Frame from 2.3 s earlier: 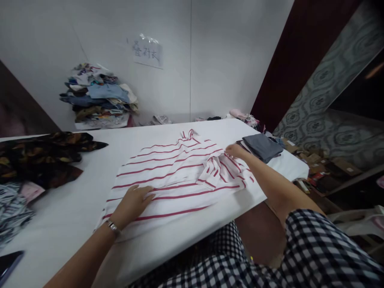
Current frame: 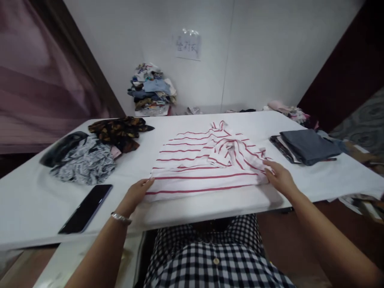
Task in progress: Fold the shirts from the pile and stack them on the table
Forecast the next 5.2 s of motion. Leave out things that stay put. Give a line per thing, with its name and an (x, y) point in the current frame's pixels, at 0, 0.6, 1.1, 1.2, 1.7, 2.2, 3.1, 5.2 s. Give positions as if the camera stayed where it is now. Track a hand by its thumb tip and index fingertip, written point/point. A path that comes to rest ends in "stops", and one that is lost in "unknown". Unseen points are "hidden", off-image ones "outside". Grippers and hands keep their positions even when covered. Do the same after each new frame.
white shirt with red stripes: (207, 164) (212, 165) (205, 164) (200, 164) (199, 163) (201, 166) (209, 161) (205, 163)
left hand: (154, 177)/(155, 182) (156, 171)/(156, 169) (178, 188)/(175, 176) (178, 187)/(175, 176) (177, 182)/(175, 172) (217, 154)/(216, 145) (165, 177)/(171, 177) (164, 193)/(169, 188)
right hand: (267, 170)/(262, 163) (228, 189)/(222, 179) (231, 180)/(226, 173) (239, 165)/(235, 160) (239, 141)/(236, 141) (238, 155)/(231, 154) (276, 177)/(271, 170) (279, 152)/(281, 148)

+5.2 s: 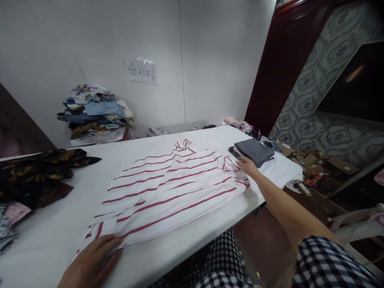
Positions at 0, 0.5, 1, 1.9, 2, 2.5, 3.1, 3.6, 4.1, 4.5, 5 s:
white shirt with red stripes: (171, 190) (170, 190) (167, 187) (167, 193) (165, 192) (174, 195) (177, 192) (179, 190) (176, 197) (177, 194) (168, 189)
right hand: (237, 162)/(238, 158) (244, 169)/(242, 165) (243, 182)/(241, 182) (221, 198)/(219, 186) (221, 197)/(219, 185) (224, 191)/(223, 182) (200, 196)/(197, 184) unknown

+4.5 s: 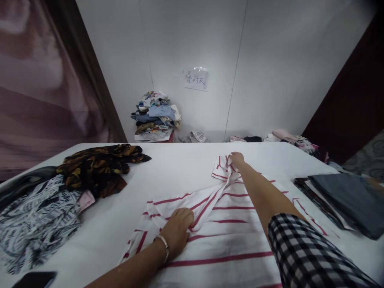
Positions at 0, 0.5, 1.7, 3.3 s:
white shirt with red stripes: (221, 228) (221, 233) (228, 252) (213, 243)
left hand: (181, 238)/(191, 230) (172, 177)/(173, 177) (153, 229)/(169, 223) (156, 207)/(152, 210)
right hand: (229, 154)/(229, 151) (300, 147)/(308, 139) (243, 261)/(227, 249) (267, 188)/(260, 185)

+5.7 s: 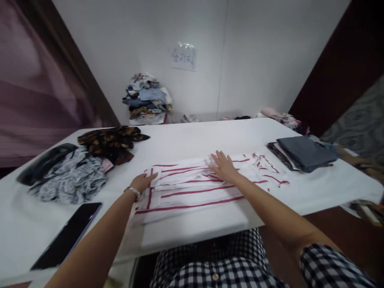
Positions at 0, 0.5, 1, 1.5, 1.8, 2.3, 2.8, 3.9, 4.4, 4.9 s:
white shirt with red stripes: (205, 184) (215, 182) (233, 180) (230, 179) (226, 179) (227, 180) (226, 181) (209, 184) stops
right hand: (210, 166)/(212, 155) (189, 182)/(191, 171) (223, 167)/(215, 166) (215, 174)/(218, 159) (219, 175)/(218, 163) (221, 172)/(218, 167) (204, 188)/(207, 175) (214, 195)/(207, 190) (183, 182)/(189, 169) (191, 176)/(192, 168)

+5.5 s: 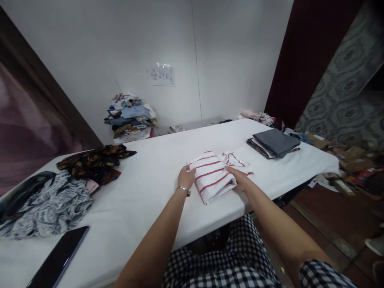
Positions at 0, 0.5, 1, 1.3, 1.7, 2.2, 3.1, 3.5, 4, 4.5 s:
white shirt with red stripes: (215, 174) (212, 175) (214, 178) (214, 179) (214, 179) (212, 178) (205, 176) (202, 170) (193, 169) (195, 184)
right hand: (225, 166)/(219, 167) (223, 177)/(222, 166) (236, 182)/(237, 169) (229, 191)/(233, 176) (234, 185)/(238, 181) (228, 183)/(238, 174) (222, 174)/(232, 164) (223, 165)/(230, 154) (216, 176)/(217, 158) (217, 173)/(220, 164)

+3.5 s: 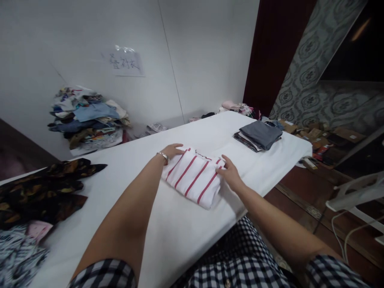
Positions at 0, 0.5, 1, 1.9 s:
white shirt with red stripes: (194, 177) (184, 179) (188, 195) (185, 196)
left hand: (185, 152)/(183, 145) (164, 202)/(159, 181) (165, 195)/(159, 191) (187, 208)/(178, 195)
right hand: (216, 169)/(221, 154) (212, 183)/(209, 162) (211, 178)/(212, 166) (195, 204)/(191, 188)

